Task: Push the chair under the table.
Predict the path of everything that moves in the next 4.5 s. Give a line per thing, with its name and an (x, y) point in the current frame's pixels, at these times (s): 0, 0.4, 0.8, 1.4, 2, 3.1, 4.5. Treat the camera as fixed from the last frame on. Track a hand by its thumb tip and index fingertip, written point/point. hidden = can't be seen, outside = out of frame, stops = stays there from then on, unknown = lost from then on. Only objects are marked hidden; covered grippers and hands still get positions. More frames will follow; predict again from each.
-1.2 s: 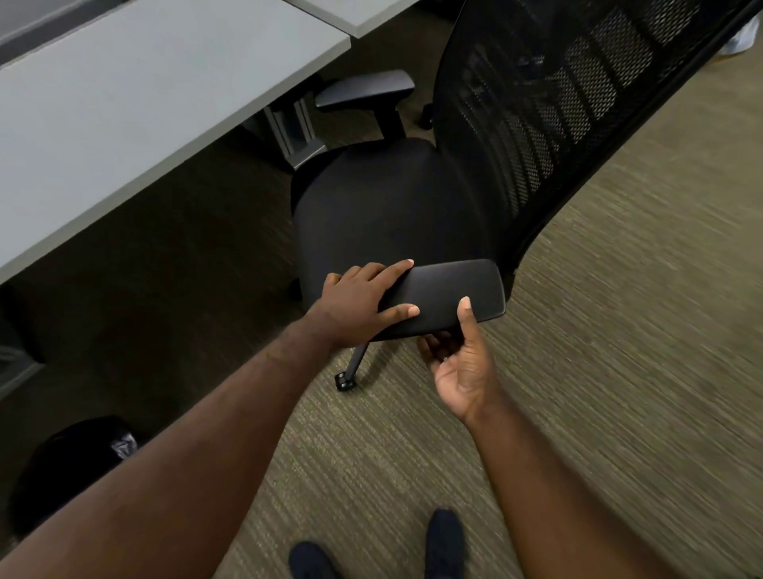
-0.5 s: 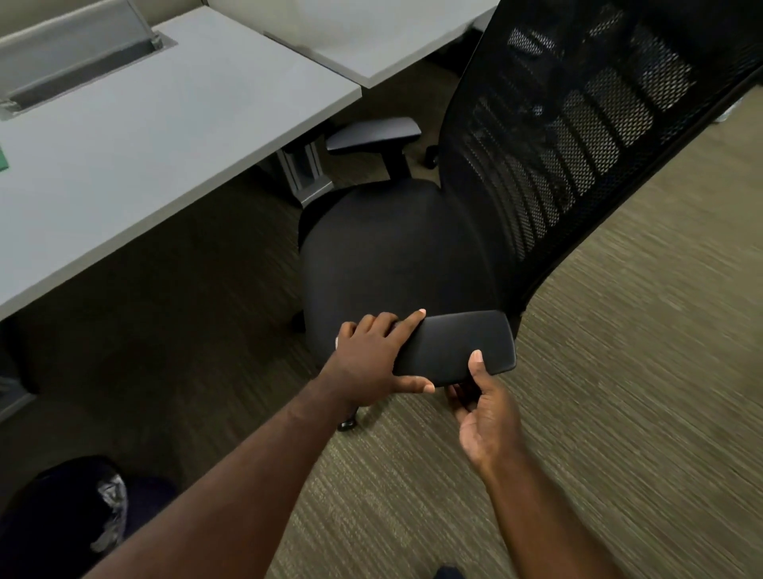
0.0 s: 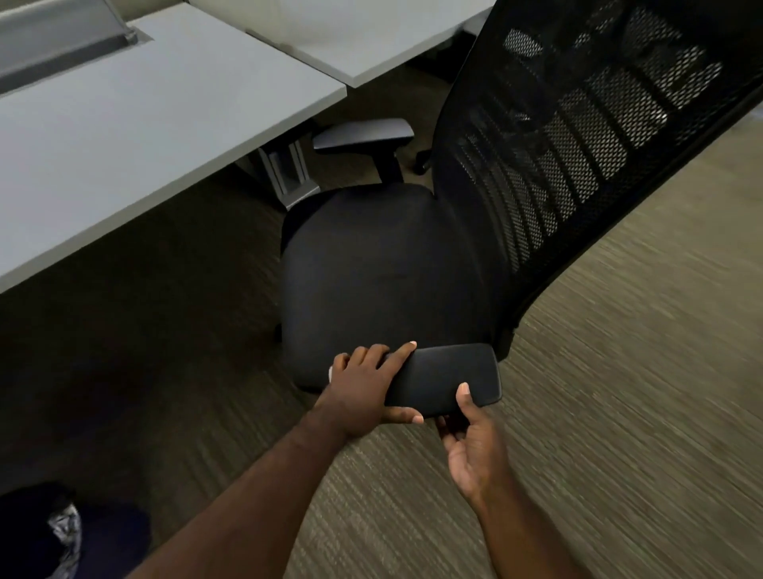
black mesh-back office chair: (465, 245) (462, 250) (463, 243) (470, 246) (472, 282) (486, 424) hidden
left hand: (421, 411)/(411, 336) (416, 416)/(407, 342) (419, 404)/(391, 323) (400, 427)/(392, 352) (359, 451)/(372, 367) outside/(353, 490) unknown
right hand: (457, 387)/(456, 379) (452, 395)/(448, 388) (491, 366)/(509, 375) (584, 208)/(600, 206) (579, 244)/(594, 239) (631, 458)/(650, 444) unknown

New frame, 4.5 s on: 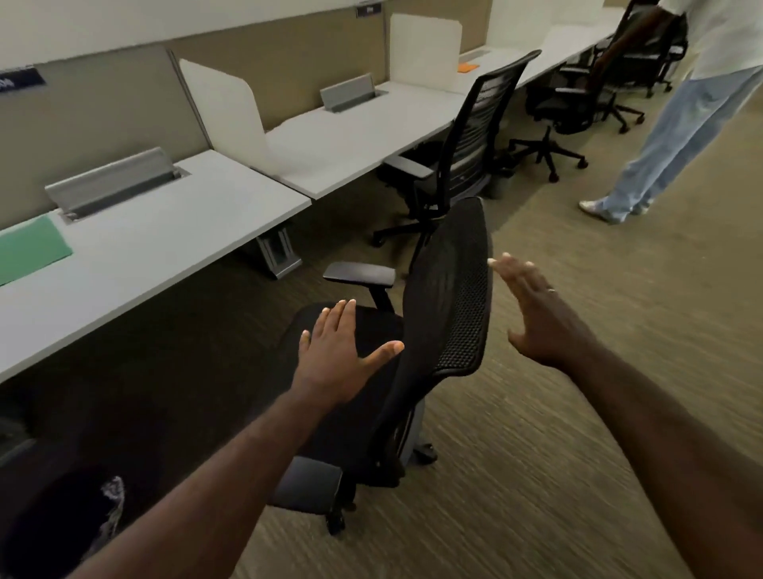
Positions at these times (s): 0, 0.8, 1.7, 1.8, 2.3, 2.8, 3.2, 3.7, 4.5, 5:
black mesh-back office chair: (399, 376) (420, 331) (319, 359) (295, 359) (199, 348) (159, 328) (145, 308) (132, 290) (124, 280) (120, 276)
left hand: (398, 343)/(351, 296) (479, 321)/(445, 279) (315, 345)/(310, 293) (282, 357)/(282, 301) (157, 347)/(136, 340) (99, 319)/(83, 318) (75, 298)/(62, 290) (46, 268)/(40, 266) (40, 257)/(31, 258) (41, 262)/(27, 255)
right hand: (514, 336)/(494, 259) (460, 255)/(443, 245) (354, 289)/(340, 268) (336, 298)/(322, 275) (243, 290)/(256, 270) (190, 274)/(208, 257) (164, 259)/(183, 243) (138, 243)/(167, 231) (126, 232)/(153, 221) (118, 225)/(145, 217)

